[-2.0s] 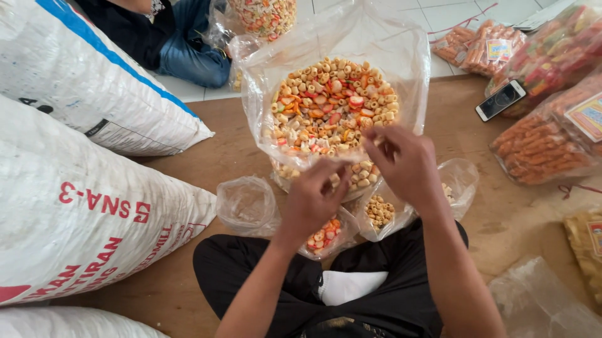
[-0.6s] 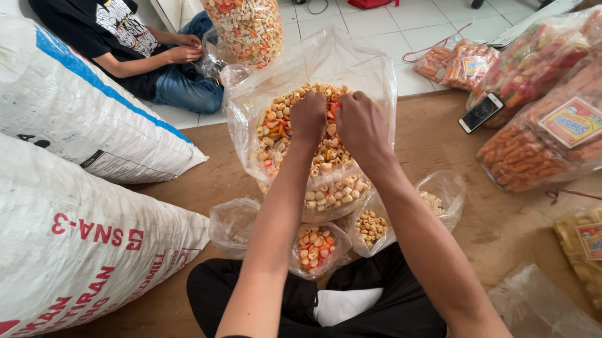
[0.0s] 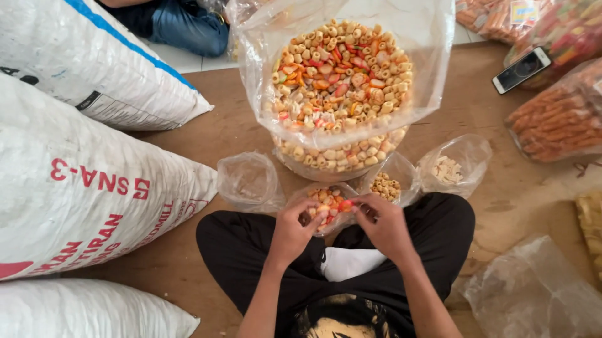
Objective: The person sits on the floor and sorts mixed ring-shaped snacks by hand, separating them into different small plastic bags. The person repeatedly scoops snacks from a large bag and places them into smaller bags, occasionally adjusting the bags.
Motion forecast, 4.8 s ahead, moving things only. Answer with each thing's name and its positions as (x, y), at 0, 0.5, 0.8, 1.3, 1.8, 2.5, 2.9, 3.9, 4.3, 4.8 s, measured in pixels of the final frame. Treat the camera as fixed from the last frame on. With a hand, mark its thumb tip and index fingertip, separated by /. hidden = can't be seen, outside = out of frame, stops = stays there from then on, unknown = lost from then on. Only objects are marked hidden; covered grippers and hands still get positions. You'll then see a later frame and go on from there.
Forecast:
red and white snack slice: hidden hidden hidden hidden hidden hidden (341, 89) (329, 222) hidden hidden
left hand: (327, 213)/(320, 208) (315, 227)/(311, 222) (314, 224)/(311, 212) (310, 215)/(315, 204) (318, 111)/(324, 100) (316, 74)/(319, 77) (320, 70)/(323, 74) (297, 225)/(297, 219) (307, 216)/(307, 211) (303, 205)/(305, 193)
right hand: (354, 209)/(351, 202) (342, 213)/(338, 203) (350, 221)/(346, 211) (339, 122)/(335, 112) (335, 78)/(337, 78) (350, 84)/(353, 85) (345, 102)/(346, 94) (326, 226)/(326, 218) (335, 228)/(330, 212) (346, 214)/(341, 201)

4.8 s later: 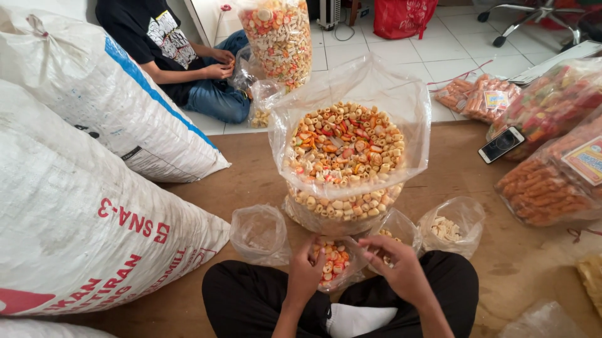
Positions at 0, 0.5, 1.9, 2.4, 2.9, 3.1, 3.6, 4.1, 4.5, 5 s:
left hand: (322, 249)/(324, 239) (336, 207)/(340, 193) (331, 124)/(331, 130) (329, 246)/(327, 247) (324, 263)/(321, 260) (328, 261)/(329, 255) (328, 187)/(336, 183) (329, 147)/(336, 140) (322, 120)/(325, 114) (329, 103)/(330, 103)
right hand: (364, 255)/(360, 244) (350, 145)/(349, 138) (368, 171)/(374, 169) (344, 262)/(345, 262) (353, 264)/(349, 257) (356, 266)/(346, 253) (341, 129)/(341, 129) (342, 124)/(341, 120) (359, 118)/(359, 108) (356, 118)/(353, 110)

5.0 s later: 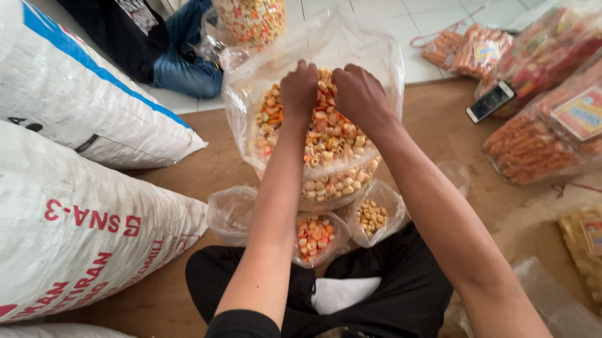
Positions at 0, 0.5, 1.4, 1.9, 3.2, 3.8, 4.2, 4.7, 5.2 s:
tan ring snack: hidden hidden hidden hidden hidden hidden hidden (326, 101) (348, 119)
left hand: (309, 78)/(310, 78) (296, 80)/(301, 89) (364, 219)/(365, 208) (374, 233)/(369, 228) (314, 127)/(318, 119) (314, 89)/(314, 85) (304, 80)/(303, 76) (301, 75)/(301, 76) (340, 97)/(340, 91)
right hand: (341, 96)/(337, 87) (335, 135)/(336, 117) (390, 226)/(390, 214) (388, 226)/(388, 214) (337, 92)/(337, 86) (323, 84)/(328, 78) (337, 95)/(341, 89) (325, 107)/(330, 101) (344, 121)/(349, 113)

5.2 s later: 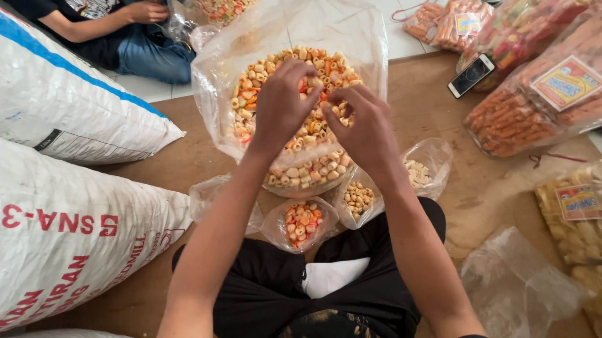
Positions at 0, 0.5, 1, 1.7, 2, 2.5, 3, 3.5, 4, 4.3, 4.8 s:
tan ring snack: (326, 106) (369, 193) hidden hidden hidden hidden hidden hidden hidden hidden hidden
tan ring snack: (316, 84) (360, 208) hidden hidden hidden hidden hidden hidden hidden hidden hidden
tan ring snack: hidden hidden hidden hidden hidden (302, 121) (313, 129) (369, 192) hidden hidden hidden
left hand: (319, 82)/(318, 76) (361, 211)/(360, 203) (361, 214)/(362, 203) (301, 165)/(304, 151) (281, 141)/(287, 131) (272, 124)/(280, 126) (274, 122)/(280, 128) (347, 223)/(344, 214) (361, 211)/(359, 206) (362, 210)/(361, 203) (327, 214)/(332, 205)
right hand: (323, 109)/(327, 100) (368, 192)/(369, 189) (377, 201)/(382, 194) (312, 139)/(312, 130) (306, 131)/(309, 127) (303, 127)/(303, 119) (313, 132)/(313, 123) (367, 190)/(365, 186) (369, 202)/(371, 193) (368, 205)/(370, 194) (368, 193)/(368, 185)

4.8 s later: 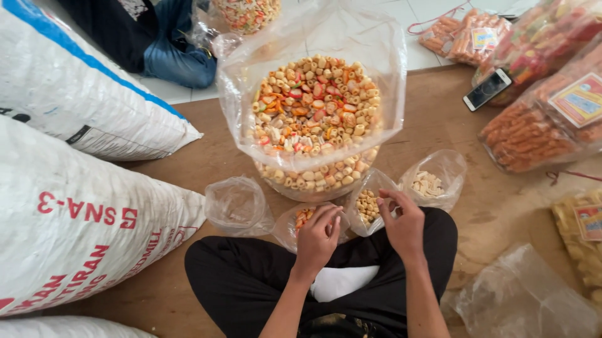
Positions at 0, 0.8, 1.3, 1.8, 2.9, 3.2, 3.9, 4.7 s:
left hand: (338, 218)/(343, 209) (305, 99)/(310, 93) (297, 109)/(300, 111) (303, 105)/(304, 102) (299, 229)/(299, 224) (302, 230)/(301, 224) (296, 228)/(296, 216) (322, 160)/(332, 149)
right hand: (380, 200)/(380, 191) (332, 111)/(331, 110) (324, 117)/(330, 115) (319, 123)/(331, 115) (328, 226)/(330, 224) (329, 222)/(329, 218) (331, 229)/(326, 220) (356, 113)/(358, 116)

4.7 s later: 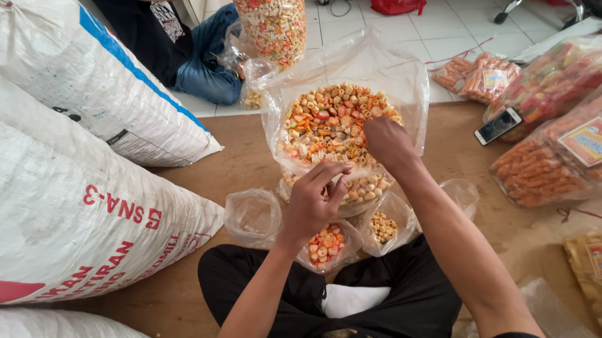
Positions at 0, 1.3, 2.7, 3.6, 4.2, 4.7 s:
left hand: (343, 178)/(354, 169) (355, 135)/(356, 135) (324, 243)/(321, 234) (346, 168)/(353, 160) (344, 114)/(348, 113) (362, 115)/(358, 114)
right hand: (371, 140)/(372, 142) (390, 161)/(395, 151) (343, 236)/(343, 223) (381, 130)/(379, 133) (377, 128)/(380, 124) (375, 125)/(380, 122)

